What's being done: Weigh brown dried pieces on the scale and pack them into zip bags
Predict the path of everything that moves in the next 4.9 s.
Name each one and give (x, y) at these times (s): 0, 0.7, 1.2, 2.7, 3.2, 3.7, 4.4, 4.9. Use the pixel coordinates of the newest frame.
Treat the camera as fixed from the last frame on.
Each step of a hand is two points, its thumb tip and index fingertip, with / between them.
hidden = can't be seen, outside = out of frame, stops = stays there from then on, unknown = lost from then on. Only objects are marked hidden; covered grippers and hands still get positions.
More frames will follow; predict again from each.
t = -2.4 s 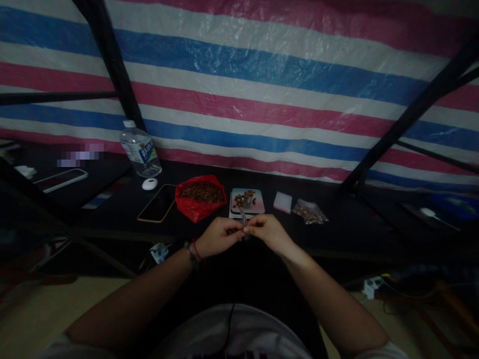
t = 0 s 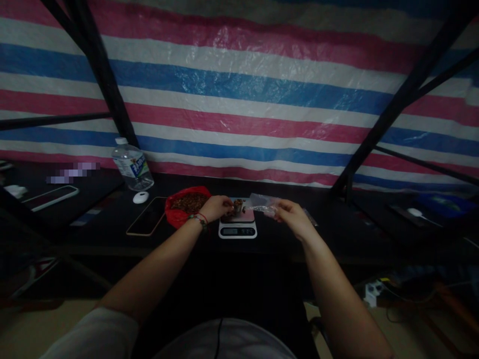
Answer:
small clear zip bag: (262, 204) (225, 218) (222, 221) (211, 216) (224, 228) (263, 192) (260, 203) (264, 200)
left hand: (233, 208)/(233, 207) (233, 232)/(238, 206) (231, 232)/(230, 210) (218, 223)/(216, 208) (229, 238)/(228, 217) (189, 212)/(191, 212) (194, 210)/(195, 211) (195, 210)/(196, 212)
right hand: (272, 208)/(268, 205) (230, 222)/(225, 215) (227, 221)/(221, 220) (240, 208)/(238, 195) (232, 230)/(224, 231) (271, 201)/(269, 196) (267, 210)/(262, 206) (272, 208)/(267, 203)

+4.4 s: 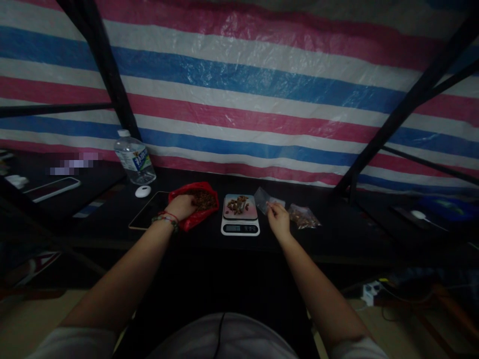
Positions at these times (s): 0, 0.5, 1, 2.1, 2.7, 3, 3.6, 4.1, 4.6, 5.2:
small clear zip bag: (263, 200) (268, 198) (269, 197) (267, 199) (267, 199) (267, 199) (267, 198) (267, 199) (233, 228) (275, 191)
left hand: (197, 206)/(198, 206) (197, 206)/(199, 207) (195, 200)/(198, 200) (227, 205)/(232, 204) (232, 205)/(238, 205) (239, 210)/(238, 207) (233, 207)/(235, 206) (233, 220)/(234, 221) (237, 244)/(240, 211) (234, 212)/(237, 210)
right hand: (270, 208)/(265, 203) (275, 206)/(270, 201) (276, 206)/(271, 200) (275, 206)/(270, 202) (275, 206)/(270, 202) (274, 207)/(269, 202) (274, 206)/(270, 201) (275, 206)/(270, 202) (236, 228)/(231, 222) (278, 200)/(282, 191)

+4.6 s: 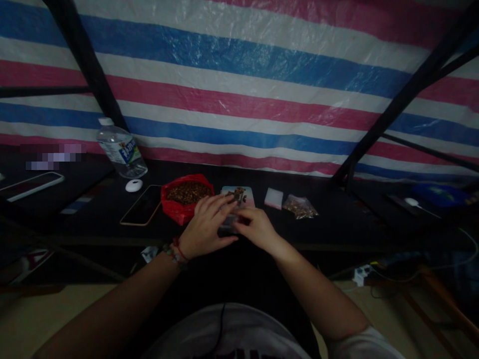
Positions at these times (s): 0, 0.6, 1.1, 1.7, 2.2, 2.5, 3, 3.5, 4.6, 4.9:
small clear zip bag: (230, 221) (273, 182) (270, 188) (269, 188) (269, 189) (269, 189) (268, 189) (268, 189) (223, 216) (222, 214)
left hand: (234, 237)/(237, 204) (231, 205)/(234, 202) (232, 202)/(235, 201) (231, 202)/(233, 203) (229, 203)/(229, 202) (228, 202)/(227, 201) (191, 192)/(190, 190) (186, 192)/(192, 191) (229, 228)/(229, 204) (225, 224)/(225, 204)
right hand: (233, 222)/(228, 216) (276, 192)/(280, 183) (275, 196)/(275, 188) (273, 196)/(274, 190) (274, 196)/(274, 190) (274, 197)/(273, 191) (274, 197)/(273, 191) (274, 197)/(273, 191) (237, 206)/(236, 200) (237, 198)/(240, 189)

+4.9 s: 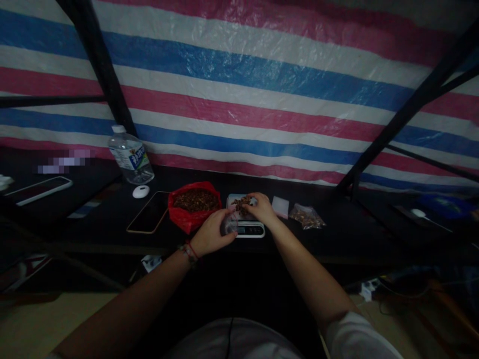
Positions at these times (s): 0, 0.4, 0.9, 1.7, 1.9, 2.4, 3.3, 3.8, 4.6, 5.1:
small clear zip bag: (230, 222) (229, 219) (231, 224) (235, 224) (235, 223) (234, 222) (224, 218) (219, 215) (220, 215) (225, 216)
portion of brown dried pieces: (243, 204) (247, 202) (244, 214) (237, 223) (237, 223) (236, 224) (224, 220) (219, 217) (219, 217) (224, 218)
left hand: (233, 233)/(233, 212) (235, 229)/(231, 211) (239, 231)/(235, 211) (240, 232)/(238, 214) (240, 231)/(239, 213) (240, 230)/(239, 211) (232, 225)/(225, 206) (227, 220)/(224, 212) (226, 220)/(224, 212) (229, 223)/(228, 212)
right hand: (244, 206)/(246, 197) (246, 205)/(247, 195) (245, 226)/(242, 206) (242, 227)/(236, 214) (242, 226)/(238, 213) (244, 225)/(239, 212) (270, 221)/(270, 206) (251, 197)/(247, 196) (240, 204)/(238, 206) (242, 208)/(237, 208)

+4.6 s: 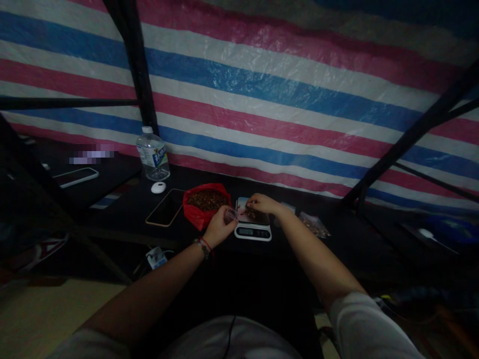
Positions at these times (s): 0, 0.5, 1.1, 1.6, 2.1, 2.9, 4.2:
small clear zip bag: (231, 215) (235, 217) (241, 205) (240, 206) (236, 214) (229, 210) (235, 216)
portion of brown dried pieces: (230, 217) (234, 219) (240, 207) (239, 208) (236, 215) (229, 212) (235, 218)
left hand: (236, 220)/(234, 213) (239, 223)/(239, 213) (244, 211)/(242, 204) (243, 212)/(241, 200) (242, 218)/(242, 207) (237, 215)/(234, 204) (242, 222)/(240, 208)
right hand: (249, 207)/(247, 209) (251, 211)/(246, 211) (253, 207)/(248, 208) (251, 202)/(245, 201) (239, 212)/(234, 208) (246, 242)/(239, 249) (239, 213)/(237, 211)

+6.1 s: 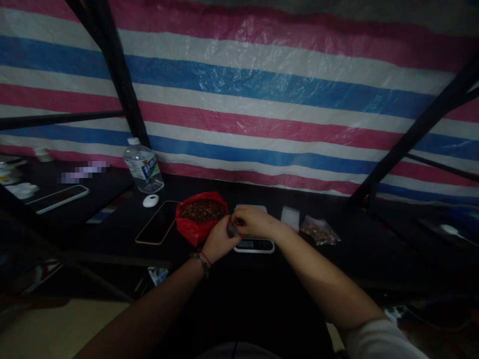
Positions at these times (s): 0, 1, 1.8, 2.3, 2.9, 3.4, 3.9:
small clear zip bag: (233, 228) (233, 225) (235, 223) (243, 216) (247, 193) (244, 198) (240, 194)
portion of brown dried pieces: (233, 230) (231, 227) (232, 225) (243, 218) (249, 200) (245, 205) (242, 199)
left hand: (240, 234)/(239, 223) (239, 230)/(235, 222) (239, 226)/(235, 218) (248, 219)/(249, 208) (243, 197)/(240, 188) (245, 201)/(243, 197) (244, 200)/(241, 193)
right hand: (239, 227)/(234, 226) (245, 220)/(239, 215) (245, 214)/(239, 214) (244, 212)/(239, 212) (256, 186)/(250, 186) (246, 199)/(244, 196) (245, 201)/(242, 197)

